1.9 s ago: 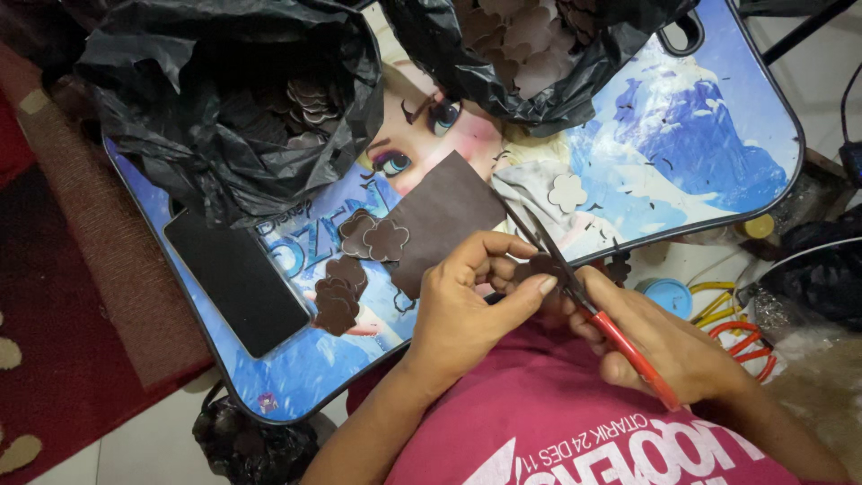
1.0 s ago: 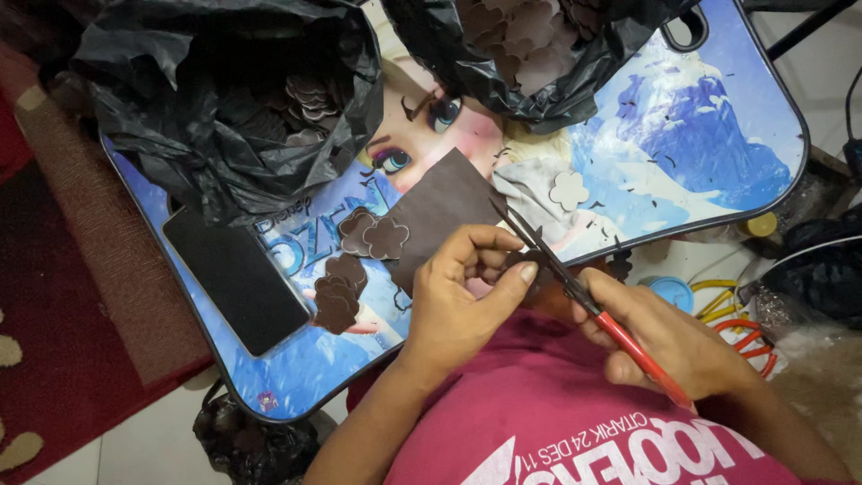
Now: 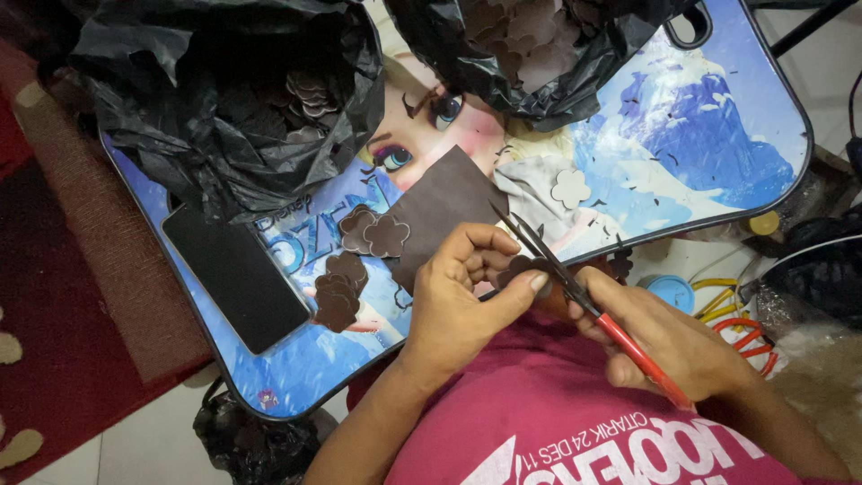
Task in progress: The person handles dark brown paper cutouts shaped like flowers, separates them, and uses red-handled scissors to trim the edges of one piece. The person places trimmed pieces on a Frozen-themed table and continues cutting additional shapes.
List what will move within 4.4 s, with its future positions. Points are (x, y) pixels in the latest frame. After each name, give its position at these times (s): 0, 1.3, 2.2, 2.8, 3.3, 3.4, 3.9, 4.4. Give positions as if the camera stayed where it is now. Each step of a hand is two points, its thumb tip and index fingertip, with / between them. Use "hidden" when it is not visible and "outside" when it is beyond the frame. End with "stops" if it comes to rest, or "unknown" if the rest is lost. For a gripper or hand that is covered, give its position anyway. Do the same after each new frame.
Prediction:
red-handled scissors: (580, 294) (578, 292) (583, 295) (598, 280) (590, 270) (590, 269) (593, 268) (593, 259)
dark brown flower cutout: (524, 271) (516, 264) (517, 265) (495, 243) (481, 200) (480, 199) (475, 192) (435, 186)
left hand: (536, 281)/(515, 249) (531, 272)/(509, 237) (529, 278)/(504, 249) (499, 250)/(473, 208) (441, 216)/(438, 169) (440, 213)/(437, 166) (434, 208)/(436, 164) (428, 194)/(418, 168)
right hand: (606, 375)/(577, 317) (596, 374)/(574, 300) (593, 379)/(588, 308) (613, 356)/(599, 300) (593, 333)/(586, 292) (594, 334)/(588, 292) (593, 331)/(597, 288) (582, 322)/(605, 282)

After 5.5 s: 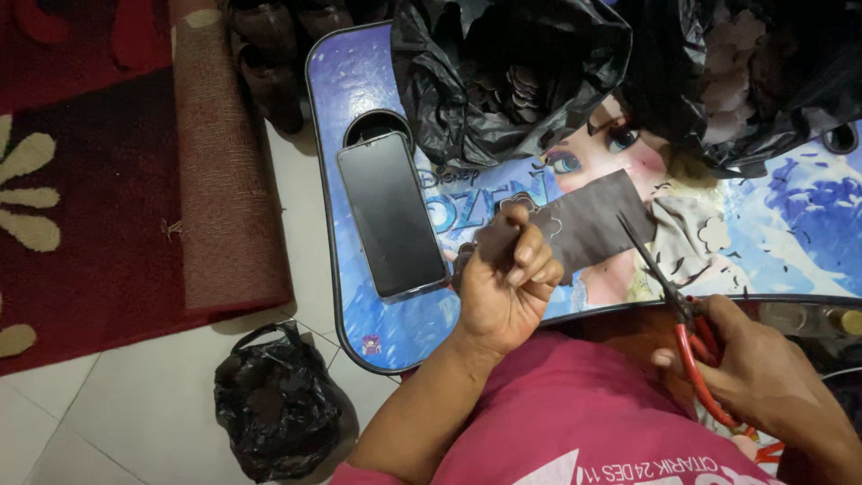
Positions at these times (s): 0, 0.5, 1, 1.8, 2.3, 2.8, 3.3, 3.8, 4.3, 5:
red-handled scissors: (677, 303) (675, 316) (663, 323) (641, 331) (636, 330) (638, 330) (637, 331) (645, 334) stops
dark brown flower cutout: (498, 240) (503, 242) (465, 253) (560, 194) (542, 180) stops
white-outlined brown flower cutout: (544, 224) (544, 224) (544, 224) (544, 224) (537, 233) (543, 232) (547, 235) (469, 213) (496, 225) hidden
left hand: (492, 226)/(520, 219) (505, 221)/(526, 207) (460, 244)/(449, 217) (552, 194)/(549, 158) (519, 233)/(512, 218) (528, 247)/(514, 211) (529, 251)/(517, 219) (457, 225)/(435, 188) (489, 240)/(479, 204) (545, 286)/(539, 258)
right hand: (658, 359)/(712, 347) (658, 354)/(703, 346) (641, 360)/(694, 347) (618, 361)/(672, 346) (618, 364)/(674, 351) (619, 363)/(674, 349) (619, 363)/(672, 347) (625, 365)/(676, 351) (634, 366)/(683, 342) (629, 365)/(686, 356)

